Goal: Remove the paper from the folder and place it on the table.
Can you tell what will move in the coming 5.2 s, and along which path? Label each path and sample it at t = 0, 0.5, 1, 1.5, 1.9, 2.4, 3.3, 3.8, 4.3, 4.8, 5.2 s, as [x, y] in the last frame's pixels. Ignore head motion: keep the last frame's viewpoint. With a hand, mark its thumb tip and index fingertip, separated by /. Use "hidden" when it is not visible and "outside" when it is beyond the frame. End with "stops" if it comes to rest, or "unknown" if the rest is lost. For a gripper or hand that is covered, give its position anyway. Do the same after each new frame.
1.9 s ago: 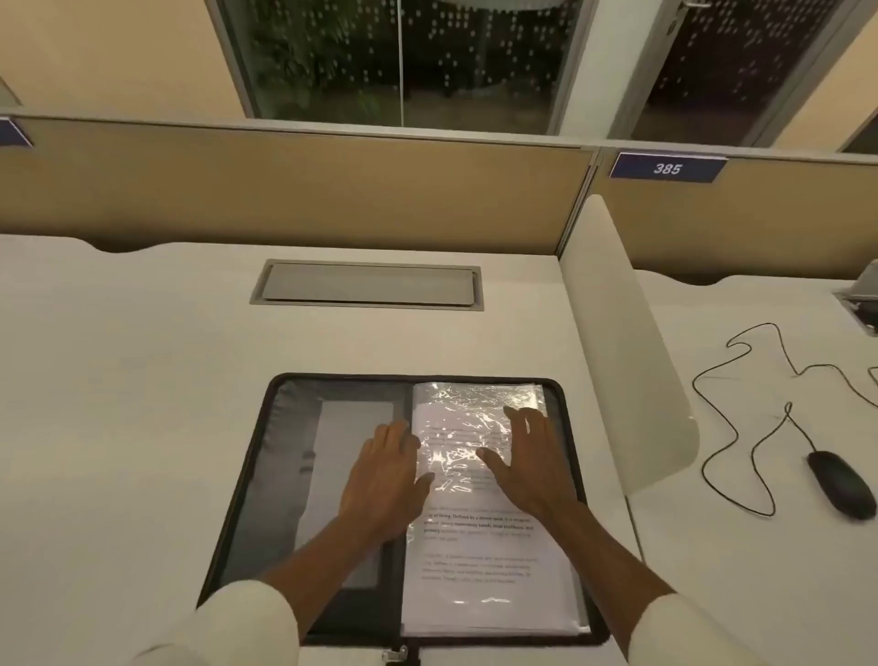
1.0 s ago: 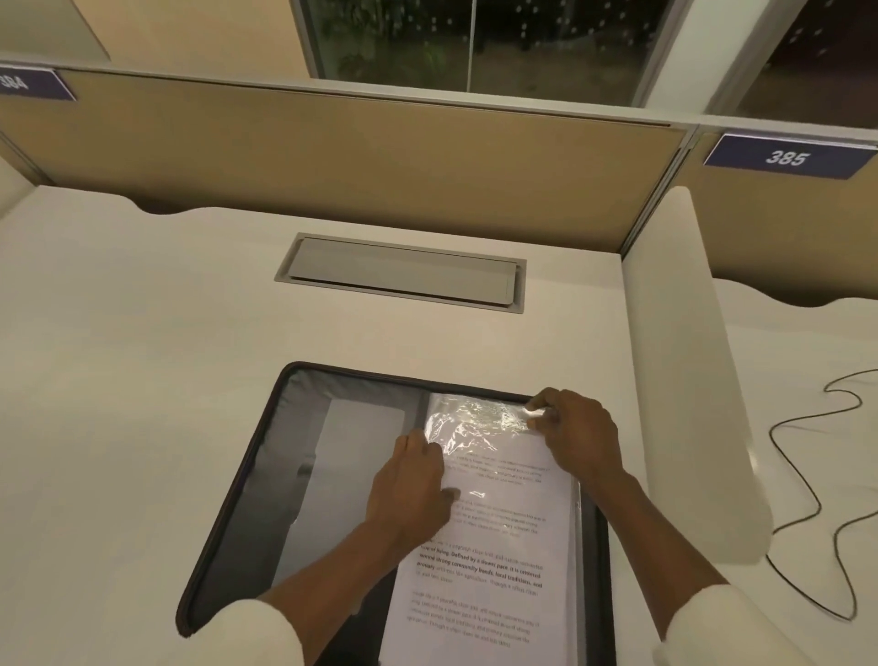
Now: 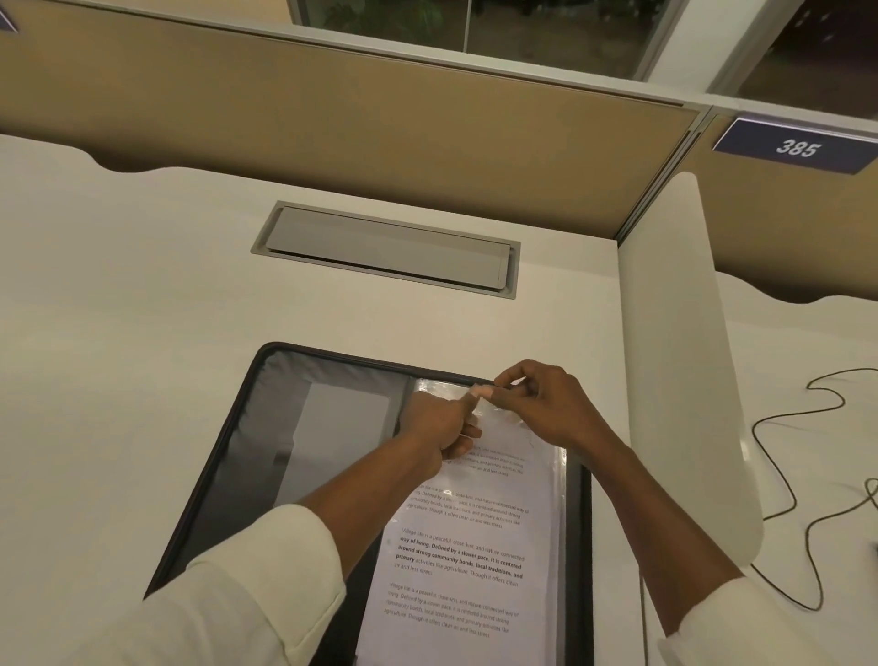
printed paper sheet: [469, 547] [469, 547] [469, 547] [468, 547] [468, 523] [475, 476] [497, 318] [498, 243] [399, 403] [245, 477] [106, 469]
left hand: [477, 387]/[474, 422] [464, 410]/[473, 426] [472, 411]/[473, 432] [458, 382]/[477, 434] [490, 508]/[445, 444] [485, 589]/[444, 477] [464, 547]/[449, 491] [474, 553]/[451, 473] [349, 418]/[317, 393] [194, 487]/[195, 492] [58, 468]/[52, 477]
right hand: [482, 389]/[498, 385] [509, 408]/[497, 407] [490, 415]/[501, 416] [490, 435]/[498, 407] [490, 426]/[499, 399] [485, 387]/[494, 369] [529, 235]/[536, 225] [541, 165]/[546, 164] [462, 262]/[466, 262] [359, 373]/[382, 352] [213, 462]/[227, 456]

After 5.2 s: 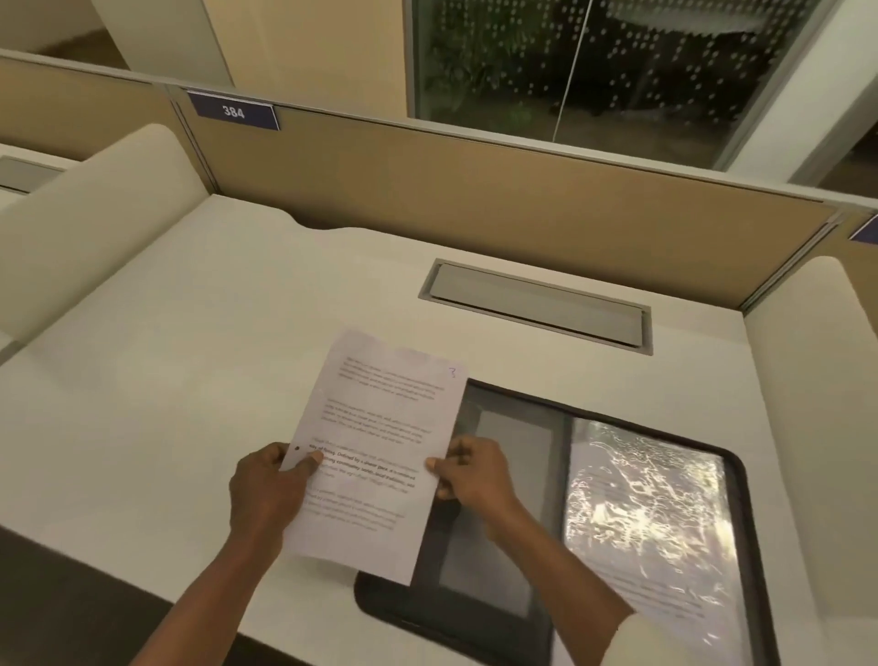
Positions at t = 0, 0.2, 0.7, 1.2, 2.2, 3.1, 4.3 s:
printed paper sheet: [373, 453] [332, 456] [323, 459] [320, 443] [324, 454] stops
clear plastic sleeve: [650, 549] [650, 549] [650, 549] [650, 549] [630, 560] [485, 517] [477, 507]
left hand: [320, 451]/[314, 458] [280, 452]/[273, 460] [278, 455]/[254, 458] [367, 475]/[353, 484] [673, 589]/[625, 581] [471, 501]/[433, 528] [635, 565]/[601, 484]
right hand: [428, 463]/[437, 461] [379, 458]/[389, 457] [367, 452]/[394, 434] [476, 515]/[483, 508] [630, 661]/[656, 605] [663, 579]/[702, 554] [696, 463]/[696, 456]

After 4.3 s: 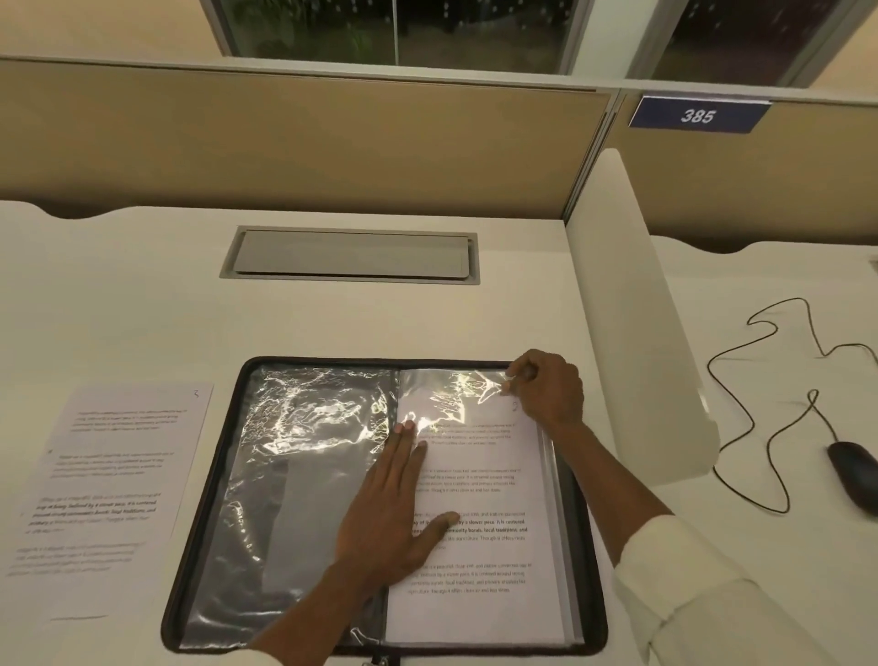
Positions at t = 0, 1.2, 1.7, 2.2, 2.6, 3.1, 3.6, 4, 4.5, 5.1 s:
printed paper sheet: [475, 511] [475, 511] [475, 511] [475, 511] [468, 502] [459, 436] [468, 387] [470, 347] [454, 257] [444, 340]
left hand: [454, 507]/[417, 436] [471, 365]/[469, 415] [456, 374]/[465, 394] [463, 364]/[465, 394] [464, 373]/[471, 398] [506, 373]/[481, 402] [526, 520]/[484, 447] [531, 534]/[495, 456] [528, 534]/[497, 455] [376, 370]/[326, 355]
right hand: [514, 387]/[511, 380] [492, 380]/[482, 372] [466, 349]/[478, 372] [481, 401]/[479, 392] [475, 388]/[480, 383] [452, 344]/[463, 341] [473, 299]/[482, 291] [478, 265]/[487, 259] [482, 170]/[487, 173] [479, 226]/[482, 218]

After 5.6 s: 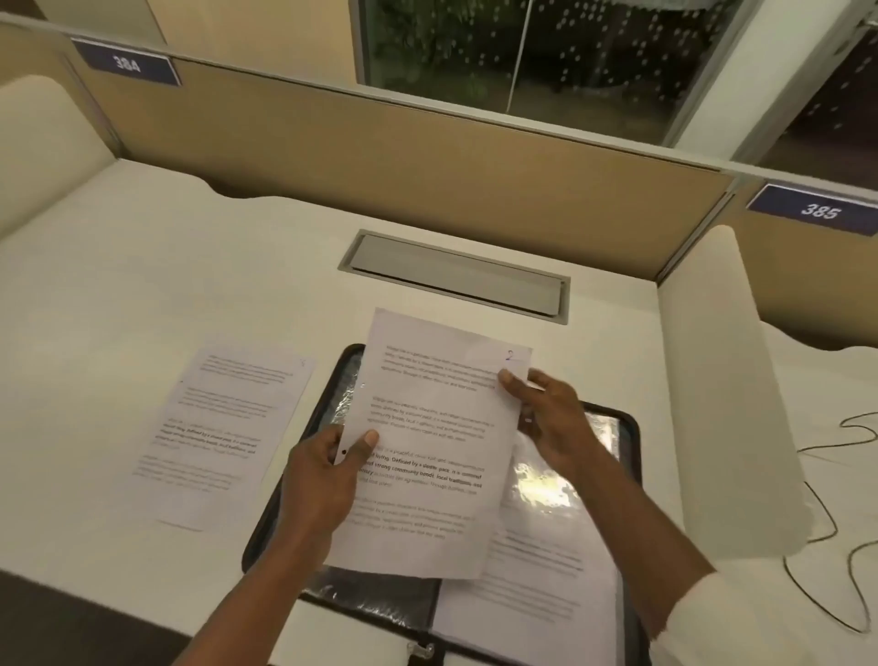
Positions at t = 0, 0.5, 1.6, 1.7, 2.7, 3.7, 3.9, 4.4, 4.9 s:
printed paper sheet: [429, 445] [273, 440] [214, 433] stops
clear plastic sleeve: [539, 538] [539, 538] [539, 538] [539, 538] [539, 538] [534, 523] [526, 519] [473, 503] [386, 482]
left hand: [375, 432]/[372, 438] [219, 416]/[216, 424] [178, 415]/[142, 406] [176, 418]/[141, 405] [494, 580]/[496, 501] [601, 528]/[560, 557] [562, 528]/[546, 549] [479, 477]/[454, 499] [362, 456]/[332, 456]
right hand: [500, 376]/[498, 372] [340, 435]/[345, 433] [277, 420]/[290, 410] [280, 419]/[285, 424] [534, 580]/[601, 582] [554, 581]/[576, 575] [552, 580]/[577, 564] [573, 549]/[594, 536] [586, 497]/[600, 494]

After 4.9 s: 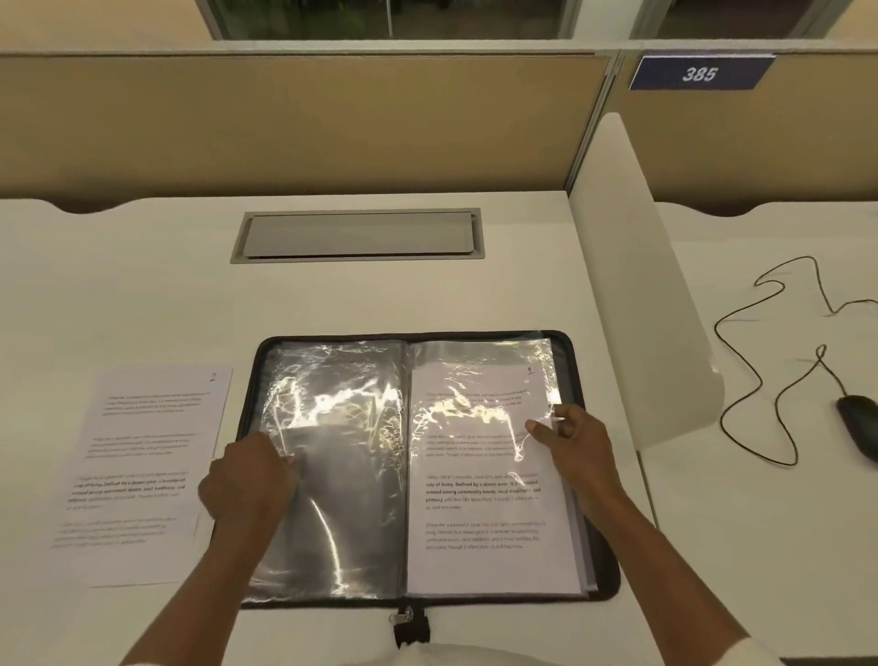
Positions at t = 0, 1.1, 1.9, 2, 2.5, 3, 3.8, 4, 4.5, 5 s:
printed paper sheet: [487, 475] [487, 475] [487, 475] [485, 477] [485, 461] [484, 394] [459, 226] [444, 211] [390, 343] [213, 422]
left hand: [296, 453]/[263, 463] [498, 372]/[494, 389] [525, 428]/[508, 410] [528, 427]/[507, 408] [549, 399]/[513, 400] [521, 440]/[468, 400] [518, 484]/[477, 417] [501, 464]/[474, 416] [330, 385]/[299, 371] [133, 485]/[143, 476]
right hand: [527, 425]/[539, 417] [525, 339]/[521, 346] [493, 344]/[484, 347] [482, 358]/[485, 353] [480, 362]/[486, 352] [480, 304]/[487, 297] [487, 135]/[495, 136] [478, 119]/[490, 124] [418, 211]/[420, 206] [267, 385]/[278, 366]

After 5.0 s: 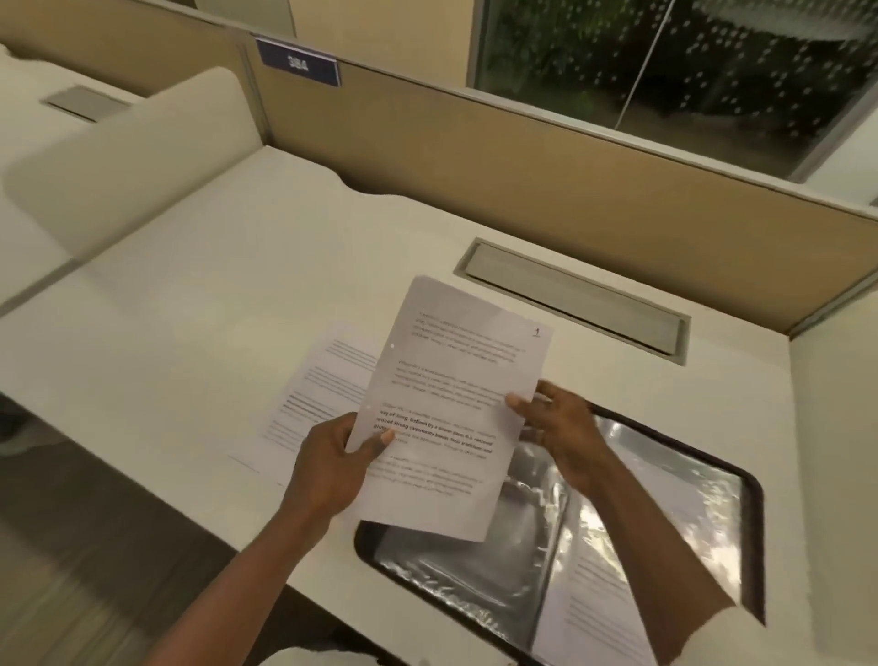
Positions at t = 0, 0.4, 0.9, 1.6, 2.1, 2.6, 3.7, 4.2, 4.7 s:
printed paper sheet: [450, 406] [351, 409] [341, 412] stops
clear plastic sleeve: [639, 556] [639, 556] [639, 556] [639, 556] [639, 556] [624, 550] [484, 485] stops
left hand: [391, 429]/[393, 424] [297, 400]/[285, 413] [293, 405]/[265, 399] [488, 498]/[472, 489] [568, 620]/[579, 541] [651, 526]/[593, 539] [507, 483]/[476, 429] [625, 548]/[591, 468] [614, 544]/[584, 471]
right hand: [508, 398]/[509, 385] [396, 419]/[405, 412] [383, 416]/[412, 398] [529, 542]/[558, 528] [631, 643]/outside [595, 635]/[588, 589] [680, 504]/[722, 505] [694, 491]/[742, 477] [680, 458]/[691, 449]

